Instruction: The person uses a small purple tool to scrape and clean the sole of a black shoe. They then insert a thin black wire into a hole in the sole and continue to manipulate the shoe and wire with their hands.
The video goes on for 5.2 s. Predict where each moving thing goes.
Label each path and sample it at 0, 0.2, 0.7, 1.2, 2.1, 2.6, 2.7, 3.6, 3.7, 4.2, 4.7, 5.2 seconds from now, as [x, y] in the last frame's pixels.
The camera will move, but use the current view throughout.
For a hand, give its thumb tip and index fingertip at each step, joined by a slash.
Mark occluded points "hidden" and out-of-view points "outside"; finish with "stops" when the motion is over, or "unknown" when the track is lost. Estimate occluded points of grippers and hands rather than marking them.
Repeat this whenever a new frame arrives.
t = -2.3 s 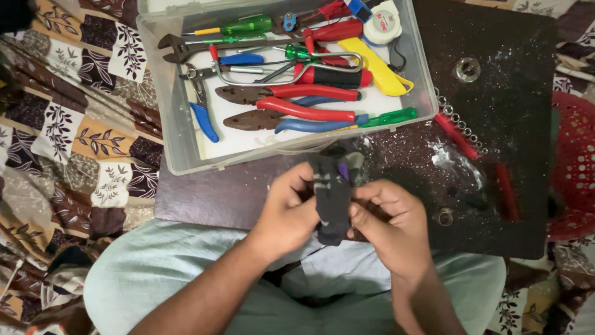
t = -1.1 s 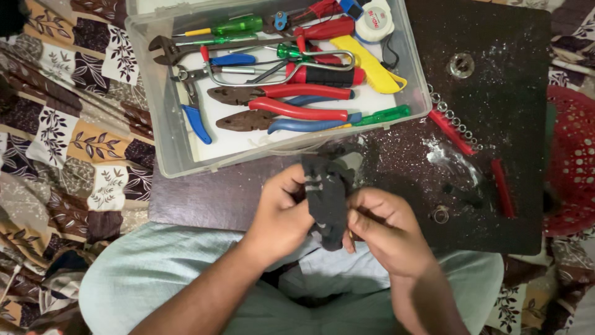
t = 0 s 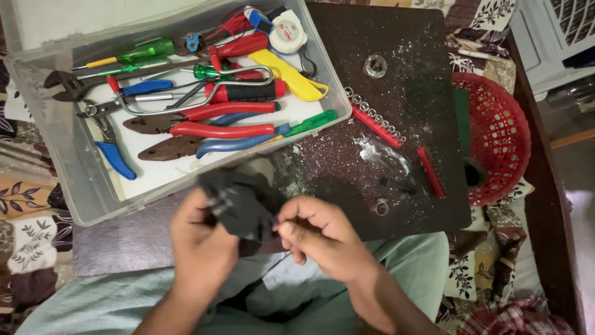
dark cloth with grey stripes: [240, 205] [250, 203] [260, 210] [250, 208] [237, 213] [236, 211] [237, 212] [247, 214] [247, 211] [246, 202] [250, 209] [267, 228]
small purple-handled screwdriver: [277, 223] [281, 204] [271, 205] [270, 213] [267, 225] [267, 228] [267, 228] [278, 229] [280, 228] [284, 232] [274, 229] [284, 225]
left hand: [241, 206]/[241, 195] [265, 219]/[253, 210] [269, 223]/[265, 204] [257, 213]/[255, 199] [234, 211]/[240, 208] [232, 208]/[241, 207] [233, 209]/[242, 206] [250, 213]/[254, 202] [252, 213]/[254, 201] [252, 218]/[245, 208] [251, 216]/[248, 203] [277, 248]/[279, 240]
right hand: [285, 226]/[284, 229] [293, 216]/[290, 220] [288, 222]/[294, 231] [280, 229]/[292, 235] [269, 237]/[285, 239] [268, 240]/[285, 240] [269, 241]/[285, 241] [282, 237]/[284, 246] [285, 233]/[283, 249] [283, 233]/[280, 253] [273, 237]/[279, 249] [294, 244]/[289, 261]

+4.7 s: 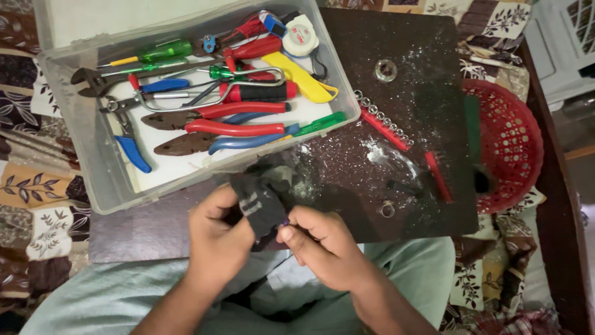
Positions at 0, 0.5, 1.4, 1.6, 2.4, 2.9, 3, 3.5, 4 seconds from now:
dark cloth with grey stripes: [262, 203] [279, 221] [276, 230] [265, 224] [262, 219] [254, 171] [254, 168] [251, 177] [253, 189]
small purple-handled screwdriver: [284, 223] [294, 220] [279, 211] [271, 213] [267, 205] [279, 165] [279, 165] [280, 173] [274, 183]
left hand: [263, 210]/[261, 197] [287, 241]/[289, 233] [280, 236]/[280, 231] [270, 234]/[269, 228] [272, 228]/[272, 221] [264, 178]/[265, 168] [260, 172]/[262, 162] [270, 192]/[260, 169] [260, 190]/[263, 182]
right hand: [284, 231]/[289, 243] [304, 239]/[298, 256] [295, 258]/[283, 267] [291, 262]/[282, 271] [290, 239]/[290, 236] [292, 200]/[293, 191] [288, 200]/[289, 192] [289, 198]/[288, 193] [284, 213]/[287, 213]

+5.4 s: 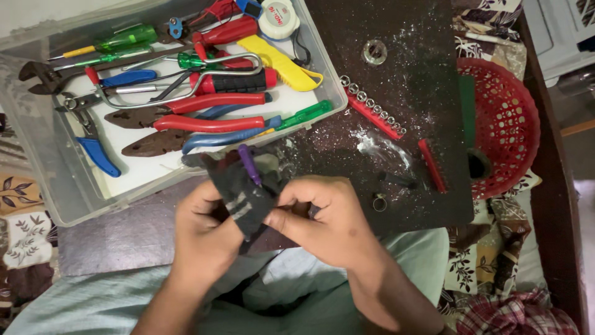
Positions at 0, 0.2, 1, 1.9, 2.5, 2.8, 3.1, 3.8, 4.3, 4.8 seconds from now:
dark cloth with grey stripes: [244, 191] [246, 195] [241, 192] [247, 198] [243, 196] [250, 199] [245, 198] [275, 211] [314, 291] hidden
small purple-handled screwdriver: [258, 181] [260, 182] [249, 178] [255, 183] [248, 179] [254, 182] [250, 181] [357, 174] [371, 265] hidden
left hand: [257, 207]/[252, 190] [260, 205]/[256, 189] [250, 200]/[249, 189] [255, 207]/[257, 193] [249, 198]/[253, 190] [258, 206]/[256, 186] [254, 202]/[254, 190] [268, 249]/[268, 239] [298, 332]/[294, 324] [279, 287]/[271, 261]
right hand: [267, 216]/[279, 214] [268, 217]/[280, 215] [265, 216]/[272, 216] [267, 222]/[269, 218] [268, 216]/[272, 219] [270, 218]/[274, 214] [266, 219]/[272, 214] [396, 151]/[387, 149] [347, 290]/[342, 239] [294, 234]/[292, 217]

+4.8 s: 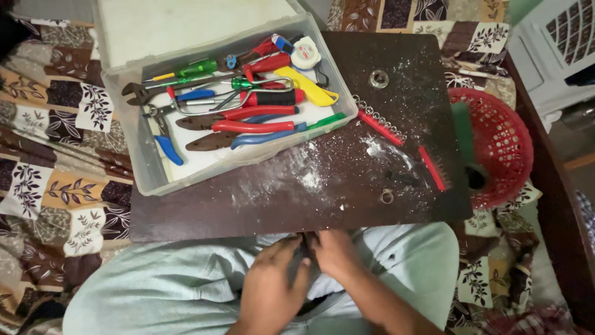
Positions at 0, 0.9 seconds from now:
left hand: [304, 261]/[297, 240] [133, 146]/[111, 108]
right hand: [313, 237]/[311, 223] [345, 100]/[348, 88]

